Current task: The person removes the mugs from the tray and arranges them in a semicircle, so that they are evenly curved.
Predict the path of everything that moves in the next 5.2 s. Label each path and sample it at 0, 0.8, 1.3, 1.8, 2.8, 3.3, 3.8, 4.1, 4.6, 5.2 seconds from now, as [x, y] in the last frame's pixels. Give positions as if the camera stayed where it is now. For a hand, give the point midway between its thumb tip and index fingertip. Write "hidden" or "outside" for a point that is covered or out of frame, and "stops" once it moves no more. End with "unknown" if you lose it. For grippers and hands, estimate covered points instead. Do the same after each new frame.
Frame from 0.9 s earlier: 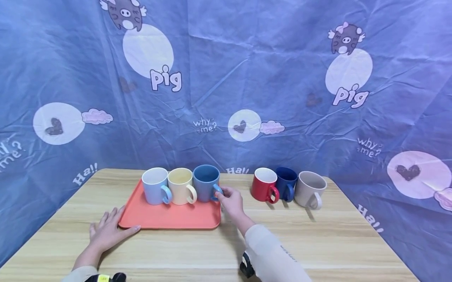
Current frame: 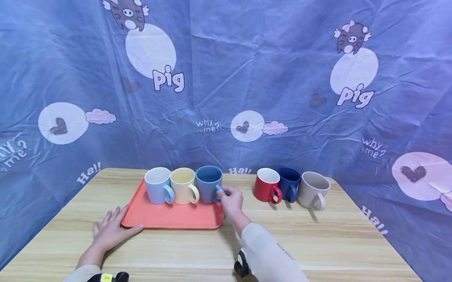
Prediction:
teal blue mug: [209, 185] [224, 175] [237, 177] [240, 179] [246, 185] [248, 188] stops
right hand: [222, 191] [240, 182] [252, 185] [256, 186] [262, 193] [266, 197] [267, 197] [269, 198] [269, 198] [271, 194]

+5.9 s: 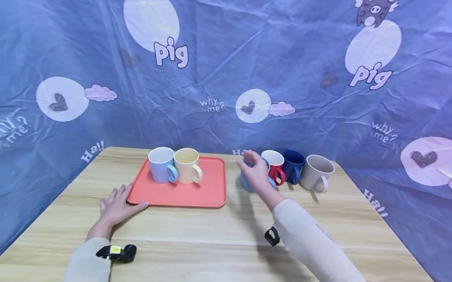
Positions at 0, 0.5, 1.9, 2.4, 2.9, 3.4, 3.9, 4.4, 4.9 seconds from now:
cream yellow mug: [187, 166] [187, 166] [192, 173] [195, 179] [203, 168] [236, 146] [295, 140] [346, 153] [362, 165]
right hand: [244, 157] [208, 169] [203, 180] [207, 185] [219, 176] [255, 155] [316, 150] [369, 163] [384, 176]

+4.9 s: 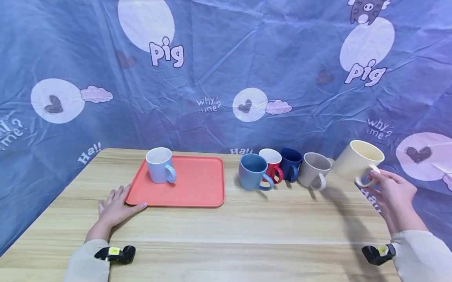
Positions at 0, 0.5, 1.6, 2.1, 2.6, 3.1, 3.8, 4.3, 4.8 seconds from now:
cream yellow mug: [358, 161] [356, 176] [342, 188] [339, 188] [337, 188] stops
right hand: [379, 172] [378, 186] [360, 196] [355, 199] [352, 198] [351, 197] [358, 196] [353, 173] [315, 148]

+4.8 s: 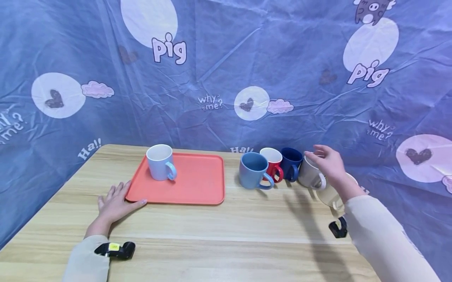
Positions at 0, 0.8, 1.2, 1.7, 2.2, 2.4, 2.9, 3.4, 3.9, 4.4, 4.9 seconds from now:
light blue mug with white inside: [160, 162] [160, 162] [160, 162] [160, 162] [160, 162] [160, 162] [161, 162] [165, 165] [171, 171] [176, 173] [182, 171]
right hand: [317, 149] [243, 142] [214, 152] [188, 168] [178, 168] [175, 169] [174, 170] [174, 173] [180, 178] [188, 179] [195, 179]

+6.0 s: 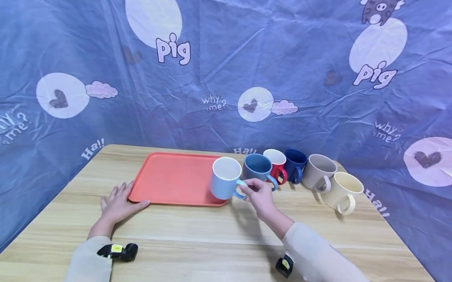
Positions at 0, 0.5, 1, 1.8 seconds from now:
light blue mug with white inside: [226, 179] [240, 186] [246, 190] [248, 193]
right hand: [245, 186] [261, 196] [267, 199] [268, 203]

